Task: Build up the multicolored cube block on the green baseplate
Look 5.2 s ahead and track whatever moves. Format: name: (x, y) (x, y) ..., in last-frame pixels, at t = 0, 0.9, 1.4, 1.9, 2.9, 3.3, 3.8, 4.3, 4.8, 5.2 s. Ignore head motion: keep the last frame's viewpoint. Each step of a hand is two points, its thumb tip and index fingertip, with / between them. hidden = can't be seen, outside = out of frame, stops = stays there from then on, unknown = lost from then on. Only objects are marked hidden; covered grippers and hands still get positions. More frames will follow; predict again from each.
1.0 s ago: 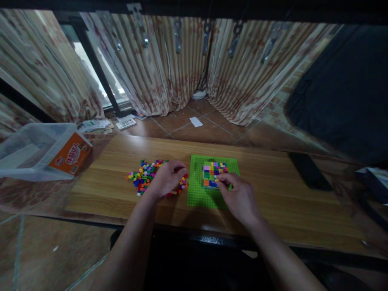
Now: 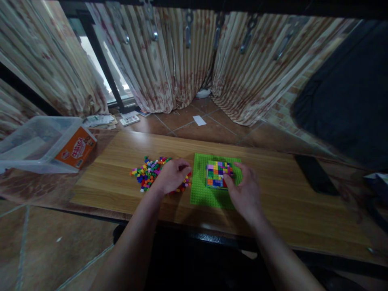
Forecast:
small pale pinkish-white brick: hidden hidden hidden hidden hidden hidden hidden hidden (195, 166) (224, 173)
left hand: (190, 169)/(192, 171) (187, 169)/(190, 173) (182, 183)/(187, 186) (174, 173)/(180, 173) (162, 170)/(166, 169) (163, 167)/(167, 169) (166, 172)/(170, 173) (166, 172)/(168, 173) (191, 168)/(192, 170) (220, 177)/(220, 179)
right hand: (226, 174)/(233, 165) (223, 174)/(230, 164) (232, 170)/(234, 163) (233, 169)/(232, 164) (231, 171)/(229, 167) (231, 171)/(228, 169) (230, 171)/(226, 169) (229, 171)/(226, 170) (232, 171)/(227, 168) (223, 177)/(219, 177)

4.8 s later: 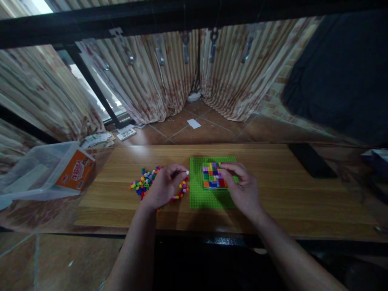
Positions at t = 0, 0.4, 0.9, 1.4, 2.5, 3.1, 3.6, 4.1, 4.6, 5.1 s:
small pale pinkish-white brick: (187, 172) (213, 176) (219, 179) (217, 178) stops
left hand: (185, 174)/(187, 176) (213, 179)/(214, 180) (202, 179)/(205, 179) (204, 179)/(205, 179) (204, 180)/(205, 181) (179, 168)/(180, 169) (159, 165)/(160, 165) (143, 166)/(145, 165) (135, 182)/(141, 179) (149, 180)/(152, 178)
right hand: (223, 171)/(219, 169) (216, 179)/(212, 179) (221, 179)/(220, 181) (220, 177)/(220, 179) (216, 178)/(223, 176) (238, 164)/(238, 167) (194, 196)/(188, 197) (186, 200)/(181, 195) stops

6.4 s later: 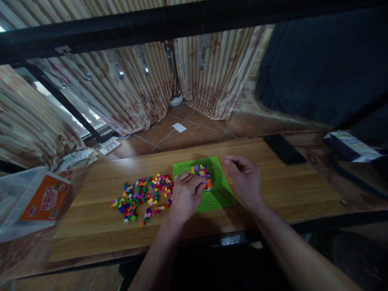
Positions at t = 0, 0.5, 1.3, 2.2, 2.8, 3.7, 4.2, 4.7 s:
left hand: (205, 184)/(207, 185) (205, 182)/(207, 185) (200, 181)/(202, 174) (194, 178)/(186, 167) (195, 183)/(186, 171) (170, 184)/(178, 179) unknown
right hand: (226, 160)/(224, 160) (217, 168)/(212, 168) (206, 178)/(205, 171) (207, 171)/(210, 166) (201, 178)/(211, 170) (142, 206)/(142, 203) unknown

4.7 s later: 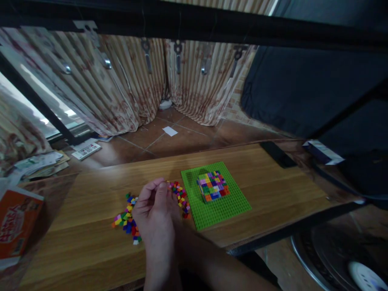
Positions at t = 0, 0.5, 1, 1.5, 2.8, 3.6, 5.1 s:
small magenta brick: hidden hidden (171, 185) (200, 183) (208, 193) (209, 193) hidden
left hand: (167, 184)/(165, 181) (163, 184)/(160, 181) (172, 186)/(169, 182) (202, 184)/(200, 184) (208, 196)/(213, 198) (209, 194)/(212, 202) (210, 193)/(211, 200)
right hand: (153, 201)/(146, 200) (149, 200)/(146, 197) (176, 186)/(172, 190) (201, 187)/(197, 186) (213, 196)/(211, 201) (214, 195)/(213, 202) (222, 180)/(219, 175)

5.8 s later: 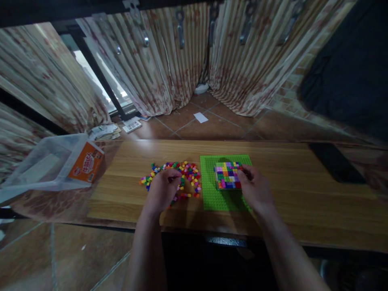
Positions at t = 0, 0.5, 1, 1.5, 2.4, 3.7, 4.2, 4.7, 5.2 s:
small green brick: hidden hidden hidden (178, 181) (221, 177) (219, 178) hidden hidden hidden
left hand: (180, 178)/(184, 180) (164, 186)/(171, 185) (175, 188)/(181, 184) (179, 182)/(183, 181) (226, 183)/(218, 179) (219, 180)/(219, 182) (201, 172)/(203, 175) (181, 193)/(186, 193) (183, 189)/(191, 191)
right hand: (239, 170)/(238, 167) (237, 171)/(239, 167) (236, 171)/(239, 168) (235, 169)/(237, 166) (237, 170)/(237, 166) (238, 171)/(237, 167) (232, 178)/(231, 159) (226, 184)/(224, 165) (226, 183)/(224, 164)

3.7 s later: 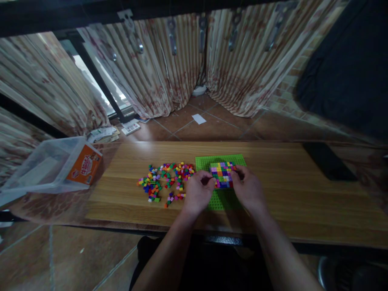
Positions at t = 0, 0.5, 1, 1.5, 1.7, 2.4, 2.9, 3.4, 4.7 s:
small yellow brick: hidden hidden (184, 196) (184, 196) (184, 195) (212, 180) stops
left hand: (214, 180)/(214, 182) (196, 172)/(198, 175) (177, 193)/(182, 193) (179, 190)/(187, 191) (180, 188)/(185, 192) (210, 184)/(214, 183) (211, 181)/(218, 178) (212, 182)/(214, 169) (202, 172)/(203, 168)
right hand: (233, 171)/(232, 167) (227, 178)/(226, 160) (221, 184)/(219, 165) (222, 183)/(219, 165) (222, 183)/(219, 165) (224, 183)/(219, 164) (224, 183)/(219, 164) (224, 183)/(218, 164) (225, 184)/(224, 162)

